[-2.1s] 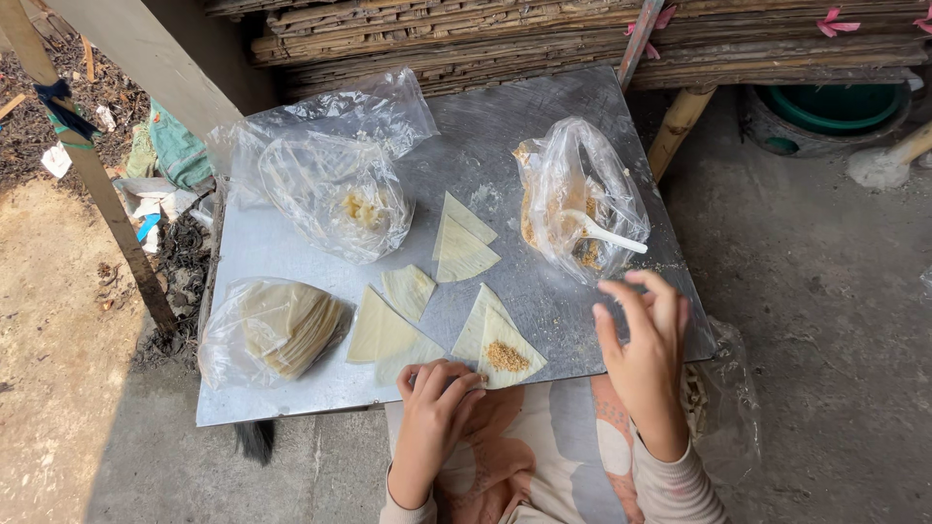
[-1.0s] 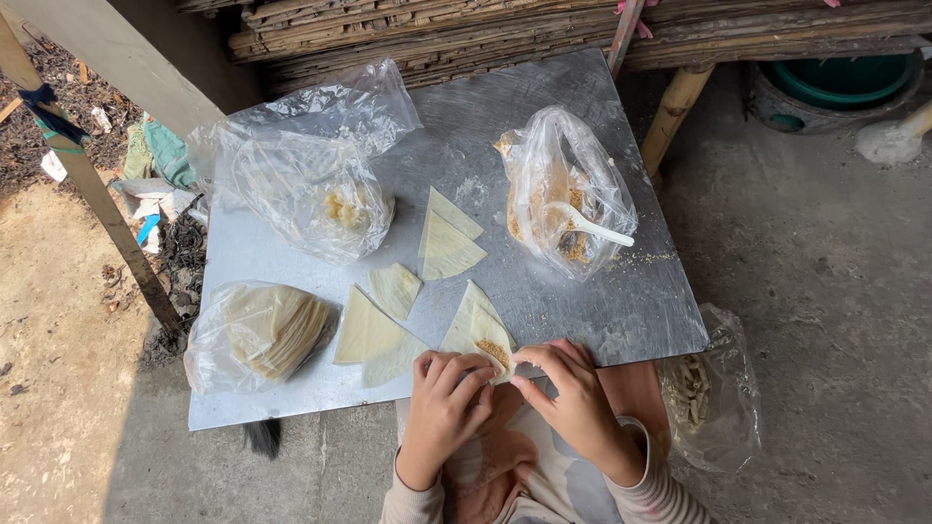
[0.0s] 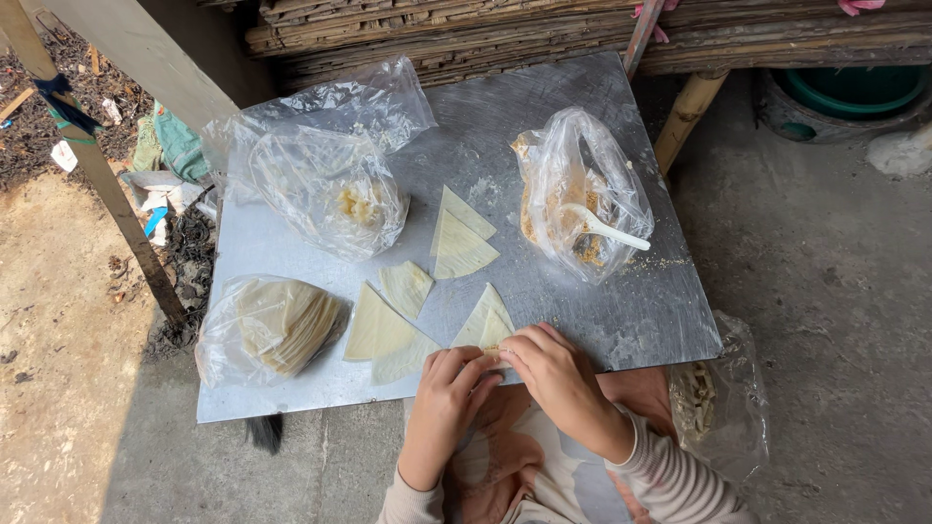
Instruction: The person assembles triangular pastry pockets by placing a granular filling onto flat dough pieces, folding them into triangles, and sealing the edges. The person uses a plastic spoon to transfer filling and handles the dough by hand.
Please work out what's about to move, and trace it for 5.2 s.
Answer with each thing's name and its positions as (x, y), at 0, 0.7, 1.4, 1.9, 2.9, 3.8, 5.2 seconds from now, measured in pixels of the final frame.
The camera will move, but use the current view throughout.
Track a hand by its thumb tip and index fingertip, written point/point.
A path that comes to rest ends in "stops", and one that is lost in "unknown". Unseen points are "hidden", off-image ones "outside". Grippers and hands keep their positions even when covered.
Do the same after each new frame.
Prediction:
triangular pastry wrapper: (494, 344) (492, 337) (487, 330) (489, 323) (490, 313) (487, 307) (479, 294)
left hand: (495, 380)/(492, 358) (488, 357)/(485, 344) (479, 349)/(482, 336) (484, 341)/(484, 330) (486, 336)/(482, 315) (485, 335)/(479, 306) (478, 335)/(477, 319)
right hand: (509, 354)/(506, 346) (502, 342)/(502, 340) (507, 352)/(494, 326) (510, 349)/(495, 316) (509, 339)/(497, 307) (501, 324)/(492, 297) (484, 297)/(489, 269)

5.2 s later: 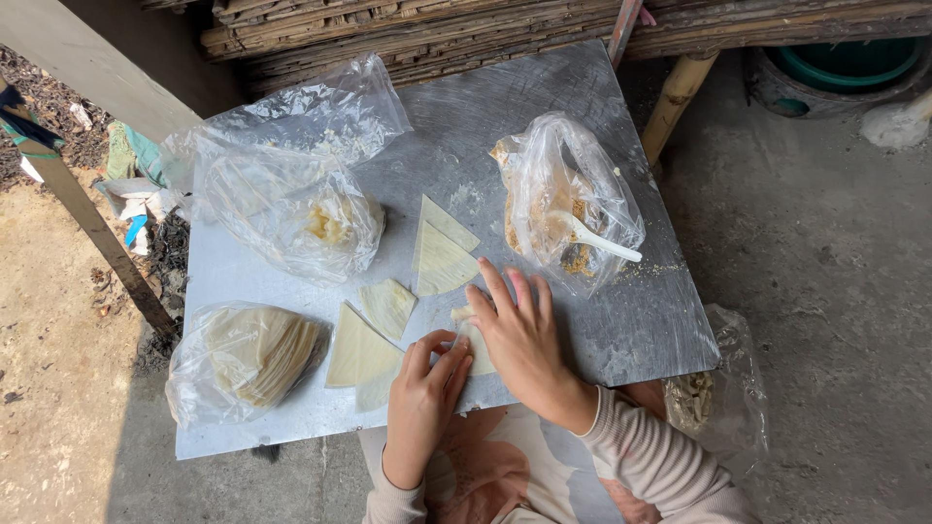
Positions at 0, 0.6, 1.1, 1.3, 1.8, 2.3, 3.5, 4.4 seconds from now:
triangular pastry wrapper: (465, 316) (552, 316) (762, 380) (752, 395) hidden hidden hidden hidden
white plastic spoon: (593, 239) (593, 239) (593, 239) (593, 239) (593, 239) (582, 227) (530, 344) (622, 245)
left hand: (467, 359)/(464, 342) (465, 384)/(472, 364) (471, 386)/(473, 371) (471, 385)/(472, 366) (472, 380)/(473, 369) (476, 386)/(473, 378) (466, 383)/(463, 375) (465, 390)/(467, 377)
right hand: (471, 319)/(474, 288) (557, 326)/(561, 301) (754, 382)/(767, 360) (751, 396)/(758, 366) (719, 308)/(723, 283) (614, 233)/(604, 220) (578, 358)/(561, 344) (679, 257)/(661, 249)

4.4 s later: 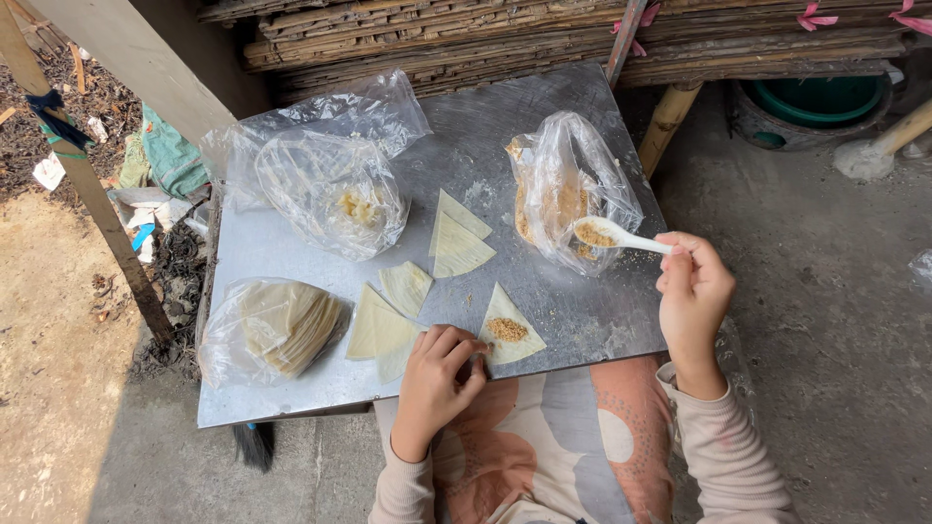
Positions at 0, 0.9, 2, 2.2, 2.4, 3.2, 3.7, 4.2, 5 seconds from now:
triangular pastry wrapper: (507, 330) (501, 334) (499, 335) (500, 335) (499, 333) (485, 334) (486, 336) (485, 333) (481, 320)
white plastic spoon: (622, 237) (583, 228) stops
left hand: (478, 364)/(481, 351) (478, 368)/(465, 338) (488, 382)/(493, 357) (488, 382)/(493, 362) (487, 380)/(489, 368) (489, 357)/(478, 342) (478, 354)/(481, 334) (483, 347)/(483, 330) (477, 339)/(476, 320)
right hand: (673, 247)/(657, 240) (536, 353)/(537, 341) (521, 369)/(522, 342) (517, 373)/(520, 346) (508, 381)/(509, 351) (493, 335)/(501, 330) (492, 340)/(495, 332) (493, 336)/(494, 322) (497, 338)/(486, 318)

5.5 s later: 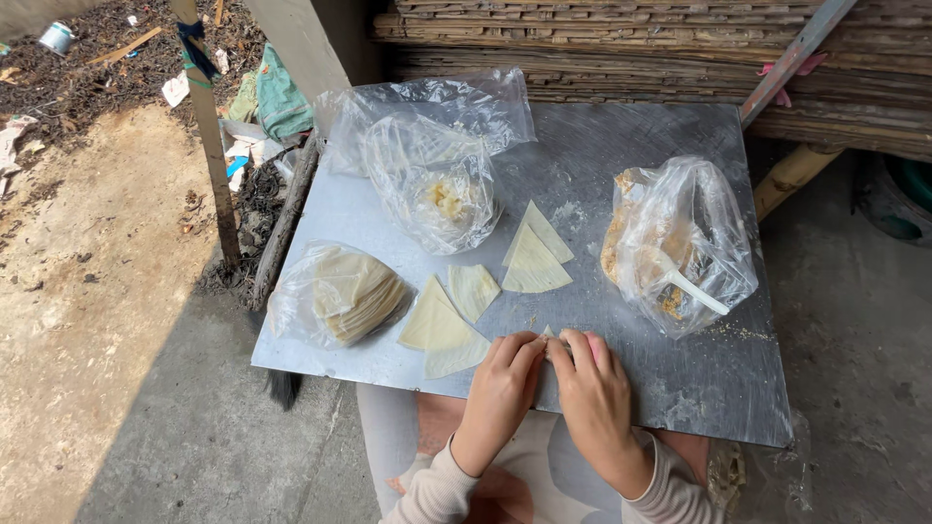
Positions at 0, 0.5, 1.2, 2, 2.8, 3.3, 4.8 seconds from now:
triangular pastry wrapper: (548, 338) (549, 338) (544, 328) (571, 323) (761, 475) hidden hidden
triangular pastry wrapper: (533, 266) (533, 266) (533, 266) (533, 266) (543, 260) (541, 262) (595, 343)
white plastic spoon: (680, 281) (680, 281) (680, 281) (680, 281) (680, 281) (680, 281) (720, 261)
thin translucent pastry wrapper: (456, 357) (456, 357) (456, 357) (456, 357) (456, 357) (482, 348) (443, 388)
left hand: (536, 361)/(544, 339) (538, 363)/(542, 336) (532, 358)/(539, 325) (556, 333)/(557, 311) (519, 294)/(519, 276) (521, 263)/(518, 264) (584, 378)/(583, 366)
right hand: (560, 366)/(553, 339) (560, 362)/(552, 334) (554, 346)/(553, 318) (587, 332)/(592, 298) (763, 475)/(771, 458) (852, 405)/(860, 387) (775, 275)/(754, 267)

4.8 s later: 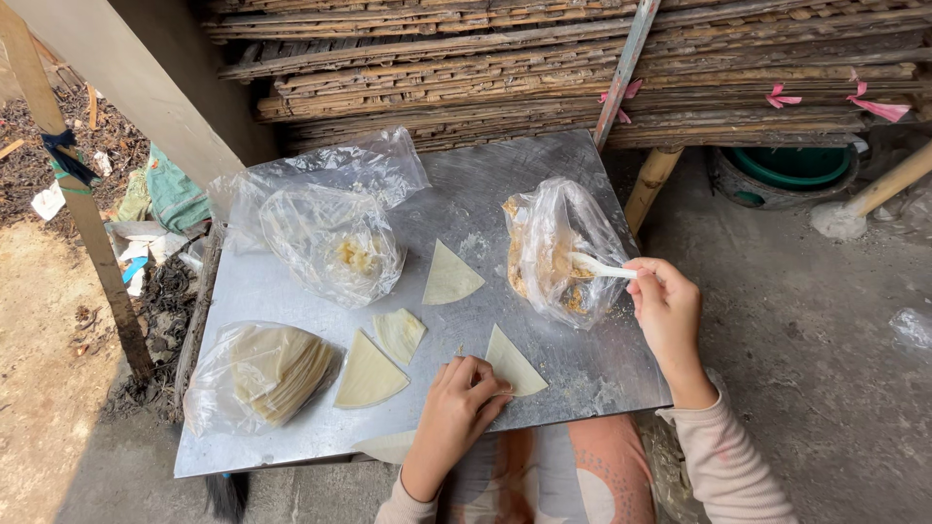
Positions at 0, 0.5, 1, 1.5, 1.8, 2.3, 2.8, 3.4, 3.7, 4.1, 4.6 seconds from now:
white plastic spoon: (600, 268) (611, 320) (531, 368) (526, 383) (595, 319) (566, 296) stops
left hand: (508, 400)/(504, 389) (499, 400)/(497, 392) (496, 408)/(492, 397) (492, 409)/(484, 394) (500, 406)/(492, 398) (493, 399)/(495, 381) (500, 407)/(505, 388) (494, 407)/(504, 389) (500, 404)/(503, 391) (499, 394)/(498, 382) (502, 394)/(500, 378)
right hand: (642, 271)/(626, 268) (662, 327)/(647, 322) (571, 379)/(559, 368) (565, 402)/(548, 392) (641, 344)/(633, 334) (587, 353)/(594, 348) (539, 409)/(549, 386) (532, 401)/(536, 384) (515, 411)/(519, 384) (519, 396)/(519, 383) (512, 373)/(515, 369)

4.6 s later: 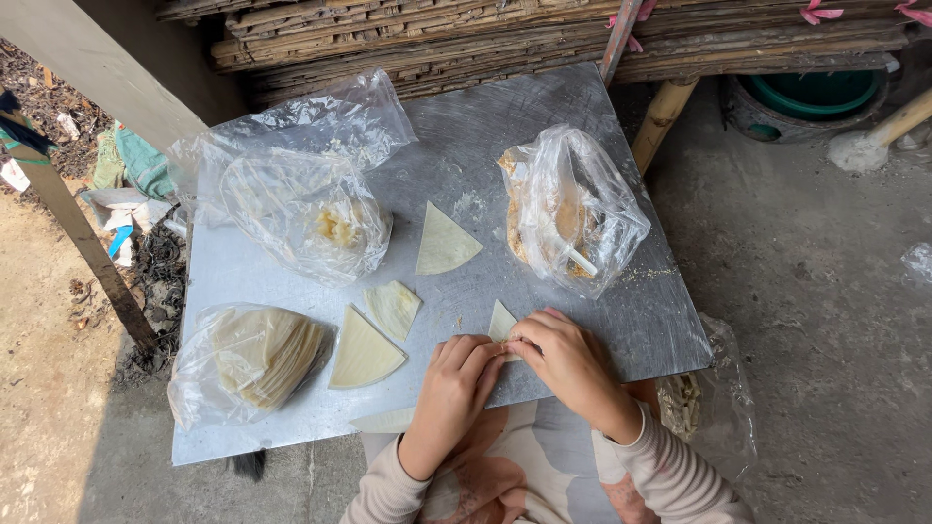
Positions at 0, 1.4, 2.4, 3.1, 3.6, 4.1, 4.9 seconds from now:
triangular pastry wrapper: (504, 339) (497, 327) (494, 315) (489, 312) (483, 308) (489, 299) (739, 363)
left hand: (503, 364)/(501, 348) (490, 350)/(491, 338) (491, 341)/(488, 310) (490, 343)/(487, 306) (488, 344)/(483, 307) (461, 336)/(460, 312) (469, 343)/(472, 327)
right hand: (513, 341)/(517, 337) (510, 346)/(505, 333) (511, 335)/(496, 309) (512, 332)/(498, 305) (507, 330)/(494, 297) (501, 311)/(493, 290) (742, 376)/(749, 353)

